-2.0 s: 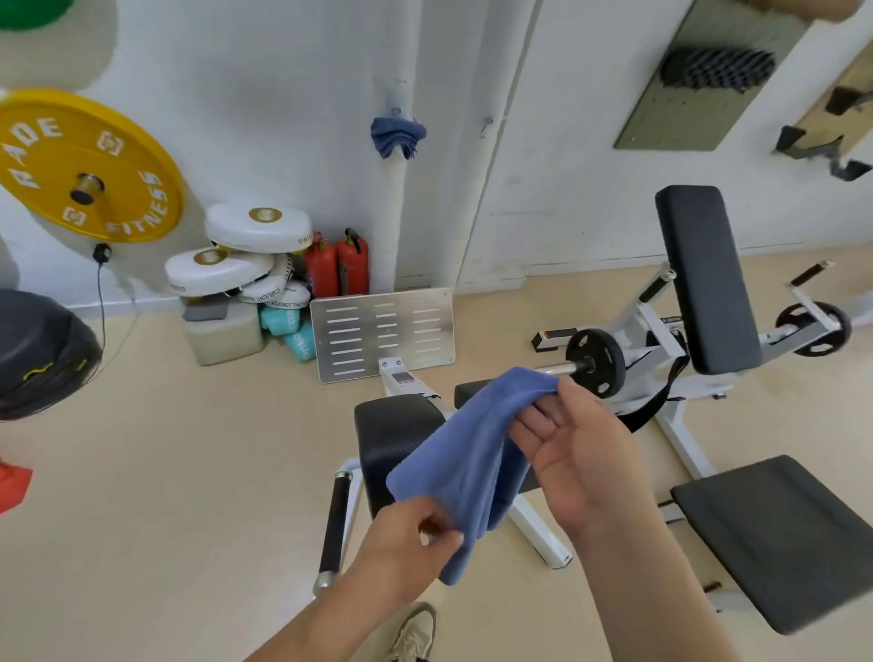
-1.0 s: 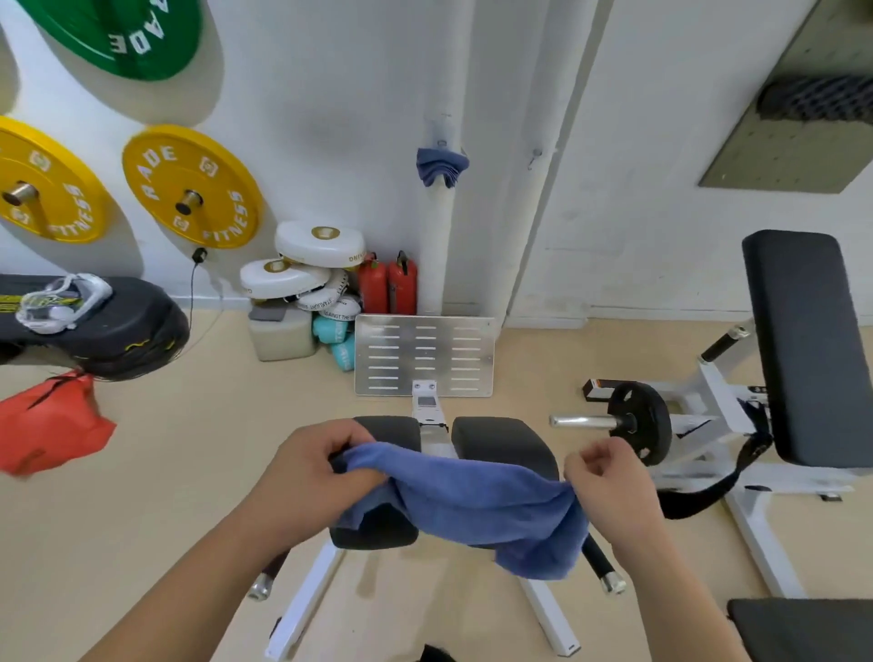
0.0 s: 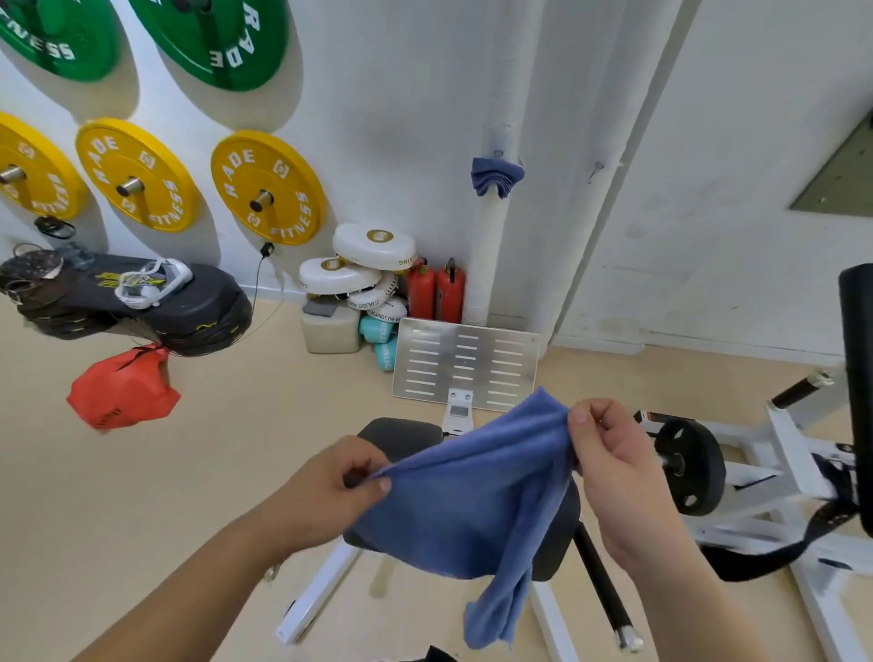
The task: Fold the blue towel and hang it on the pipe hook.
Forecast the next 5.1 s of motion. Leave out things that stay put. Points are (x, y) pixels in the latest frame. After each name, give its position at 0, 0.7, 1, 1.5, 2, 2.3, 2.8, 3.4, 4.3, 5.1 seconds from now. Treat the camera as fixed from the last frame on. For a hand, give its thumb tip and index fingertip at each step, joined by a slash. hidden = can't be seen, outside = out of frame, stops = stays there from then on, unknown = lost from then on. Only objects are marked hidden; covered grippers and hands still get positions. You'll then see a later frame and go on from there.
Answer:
blue towel: (477, 505) (433, 318) (391, 353) (368, 294) (321, 410) (306, 498) (299, 548) (360, 536) (397, 433) (397, 449)
left hand: (380, 481)/(383, 489) (270, 195)/(282, 194) (248, 257)/(254, 265) (221, 140)/(232, 150) (214, 388)/(209, 396) (201, 528)/(198, 524) (182, 576)/(195, 589) (241, 542)/(254, 548) (348, 385)/(350, 391) (365, 417)/(365, 416)
right hand: (574, 410)/(565, 425) (594, 205)/(587, 211) (548, 284)/(540, 293) (459, 273)/(462, 210) (424, 445)/(396, 429) (370, 559)/(385, 552) (375, 655)/outside (467, 588)/(450, 600) (465, 398)/(462, 403) (439, 423)/(439, 425)

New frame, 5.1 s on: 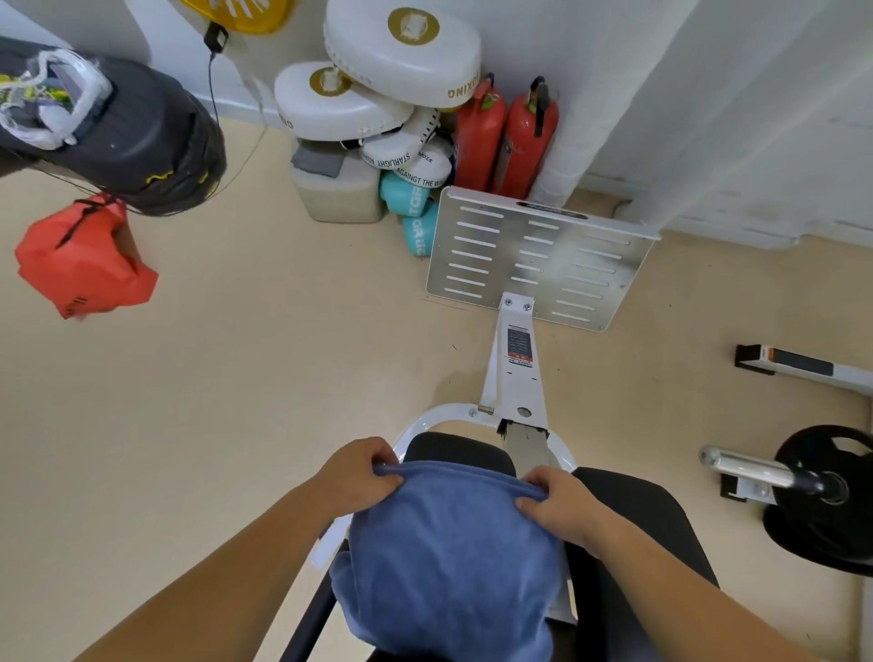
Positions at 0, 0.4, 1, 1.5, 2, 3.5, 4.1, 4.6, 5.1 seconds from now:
blue towel: (450, 557) (461, 582) outside hidden hidden hidden outside outside outside
left hand: (395, 479)/(395, 472) (371, 491)/(368, 495) outside unknown
right hand: (519, 504)/(515, 494) (572, 549)/(585, 541) outside unknown

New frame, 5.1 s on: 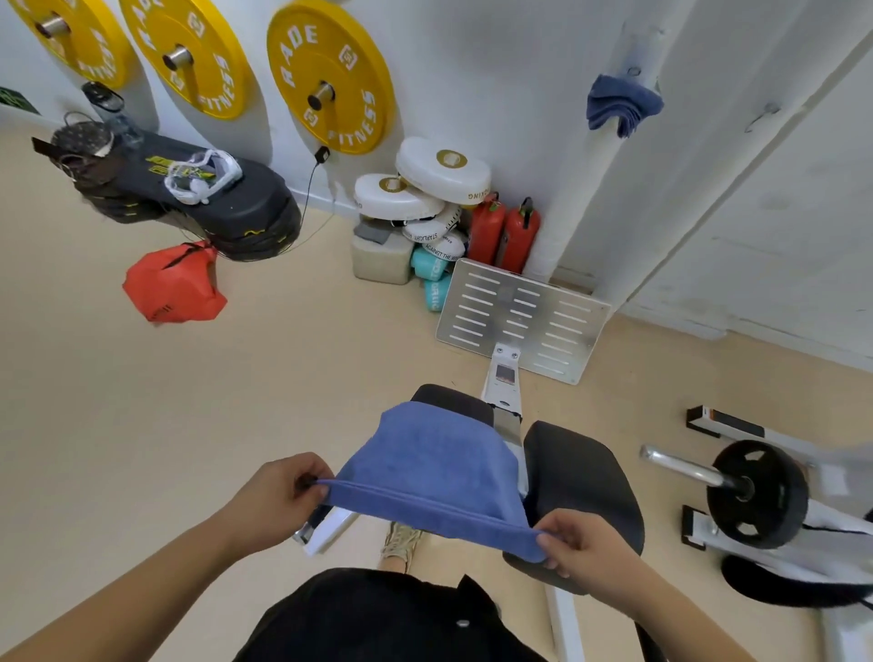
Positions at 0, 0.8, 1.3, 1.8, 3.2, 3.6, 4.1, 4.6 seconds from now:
blue towel: (436, 478) (446, 435) (441, 449) (440, 428) (452, 442) (451, 423) (449, 434) (448, 436)
left hand: (314, 489)/(326, 495) (375, 380)/(381, 380) (395, 404)/(397, 407) (381, 385)/(382, 395) (436, 436)/(415, 424) (433, 399)/(441, 390) (403, 446)/(420, 430) (434, 437)/(428, 411)
right hand: (538, 538)/(532, 548) (531, 424)/(526, 426) (492, 438)/(488, 426) (510, 419)/(512, 430) (473, 441)/(482, 448) (472, 431)/(507, 402) (478, 449)/(479, 431) (466, 441)/(465, 440)

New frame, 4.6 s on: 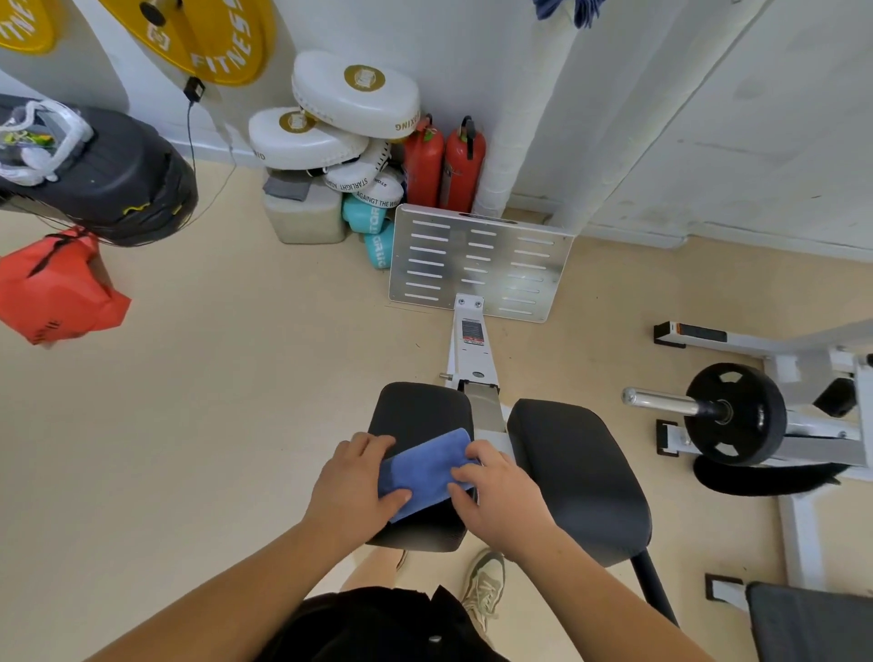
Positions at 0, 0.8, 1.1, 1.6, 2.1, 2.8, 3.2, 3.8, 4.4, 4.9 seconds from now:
blue towel: (427, 474) (475, 644) outside outside outside outside outside outside outside outside
left hand: (410, 481)/(397, 445) outside/(459, 626) outside outside outside outside outside outside outside outside
right hand: (450, 480)/(447, 471) (491, 649)/(492, 547) outside outside outside outside outside outside outside outside

